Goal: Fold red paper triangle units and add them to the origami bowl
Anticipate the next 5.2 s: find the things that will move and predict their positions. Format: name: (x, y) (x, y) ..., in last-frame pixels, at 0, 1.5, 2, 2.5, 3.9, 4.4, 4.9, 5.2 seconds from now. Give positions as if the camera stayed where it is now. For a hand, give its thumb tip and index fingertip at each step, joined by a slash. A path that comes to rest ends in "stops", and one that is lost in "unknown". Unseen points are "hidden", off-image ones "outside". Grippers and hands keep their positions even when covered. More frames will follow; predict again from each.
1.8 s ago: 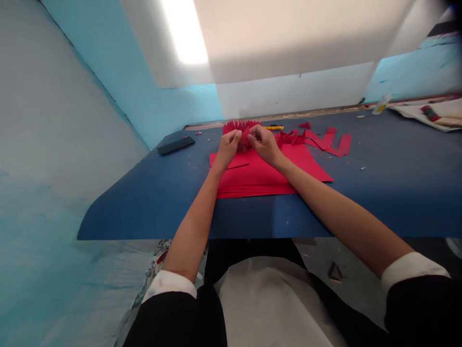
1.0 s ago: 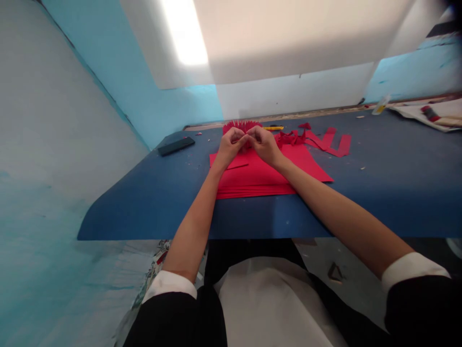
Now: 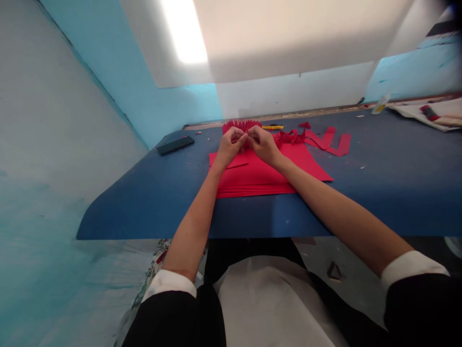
left hand: (252, 130)/(242, 138) (251, 132)/(239, 141) (245, 130)/(240, 136) (246, 129)/(241, 136) (249, 132)/(247, 129) (248, 131)/(249, 131) (248, 129)/(247, 142) (246, 130)/(246, 145)
right hand: (243, 137)/(250, 138) (246, 143)/(249, 142) (241, 136)/(251, 137) (246, 134)/(253, 137) (239, 132)/(248, 127) (240, 130)/(248, 128) (244, 128)/(249, 130) (250, 124)/(252, 131)

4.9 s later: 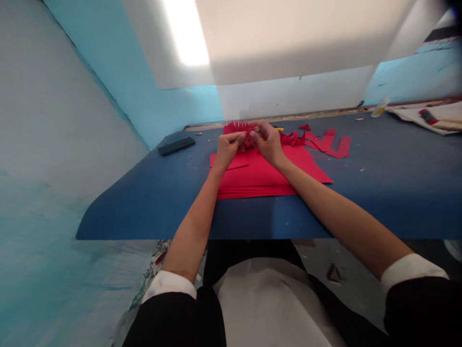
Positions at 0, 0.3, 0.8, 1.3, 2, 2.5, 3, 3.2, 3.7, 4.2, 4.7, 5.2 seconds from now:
right hand: (245, 129)/(250, 131) (251, 126)/(253, 133) (247, 128)/(253, 132) (244, 137)/(249, 138) (246, 131)/(249, 136) (248, 126)/(250, 135) (244, 134)/(252, 135) (243, 135)/(250, 137) (241, 138)/(249, 143) (246, 138)/(248, 142) (245, 135)/(252, 143) (244, 139)/(248, 141)

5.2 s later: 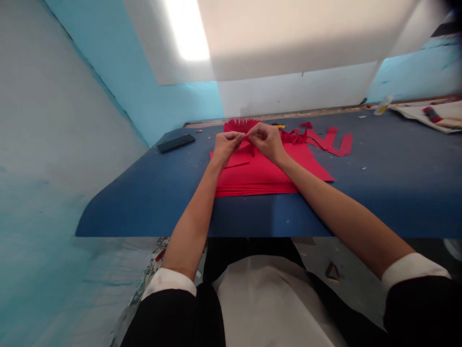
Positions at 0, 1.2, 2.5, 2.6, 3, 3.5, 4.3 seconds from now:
left hand: (251, 131)/(245, 138) (253, 131)/(246, 141) (249, 125)/(240, 130) (250, 126)/(241, 129) (252, 128)/(243, 130) (250, 133)/(242, 135) (247, 138)/(240, 135)
right hand: (244, 136)/(248, 139) (245, 137)/(250, 135) (245, 132)/(253, 132) (246, 134)/(253, 132) (246, 133)/(253, 131) (246, 135)/(252, 132) (250, 126)/(253, 120)

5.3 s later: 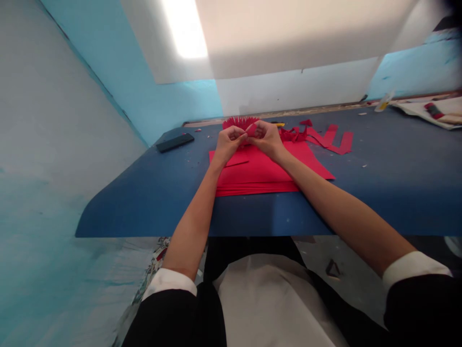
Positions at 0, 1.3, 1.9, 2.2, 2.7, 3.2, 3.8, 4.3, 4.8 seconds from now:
small red paper piece: (250, 131) (247, 135) (246, 130) (246, 134) (239, 138) (243, 137) (246, 136) (247, 137) (246, 134)
left hand: (254, 131)/(244, 136) (246, 133)/(236, 132) (244, 125)/(235, 125) (246, 125)/(239, 130) (243, 127)/(234, 128) (246, 132)/(240, 130) (248, 135)/(244, 132) (246, 143)/(244, 134) (247, 130)/(244, 131)
right hand: (237, 138)/(250, 132) (242, 137)/(245, 134) (245, 134)/(247, 135) (247, 132)/(249, 137) (241, 143)/(238, 145) (243, 141)/(243, 143) (240, 138)/(248, 135) (242, 137)/(244, 130) (239, 135)/(251, 137)

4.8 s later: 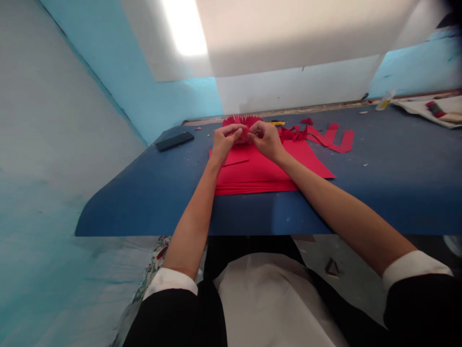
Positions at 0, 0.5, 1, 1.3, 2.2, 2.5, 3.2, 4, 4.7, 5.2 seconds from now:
left hand: (247, 128)/(244, 129) (248, 129)/(243, 129) (249, 130)/(245, 130) (250, 130)/(245, 131) (251, 128)/(245, 133) (253, 129)/(246, 135) (253, 134)/(246, 137) (241, 120)/(239, 121) (248, 127)/(245, 129) (247, 127)/(243, 133)
right hand: (239, 134)/(251, 136) (242, 125)/(249, 132) (244, 126)/(252, 132) (245, 123)/(254, 133) (240, 131)/(248, 134) (241, 129)/(248, 134) (242, 133)/(249, 138) (246, 132)/(252, 135) (243, 130)/(250, 131) (247, 131)/(250, 135)

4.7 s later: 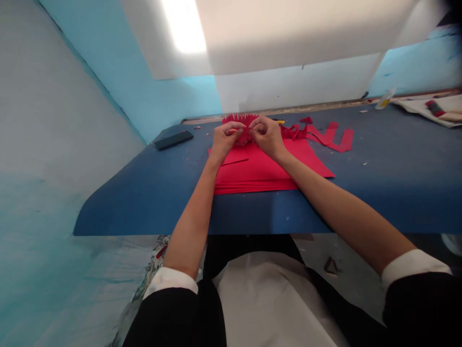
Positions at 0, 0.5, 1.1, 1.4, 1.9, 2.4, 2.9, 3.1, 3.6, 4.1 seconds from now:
left hand: (248, 126)/(245, 128) (247, 125)/(243, 132) (248, 131)/(240, 128) (250, 131)/(241, 129) (248, 129)/(241, 136) (252, 128)/(243, 130) (255, 130)/(245, 137) (254, 130)/(245, 136) (257, 134)/(241, 135) (256, 134)/(246, 133)
right hand: (243, 129)/(250, 130) (247, 130)/(249, 133) (242, 134)/(245, 129) (242, 134)/(245, 129) (239, 135)/(243, 138) (241, 128)/(249, 132) (241, 125)/(252, 132) (243, 123)/(254, 133) (243, 121)/(251, 119) (245, 122)/(250, 125)

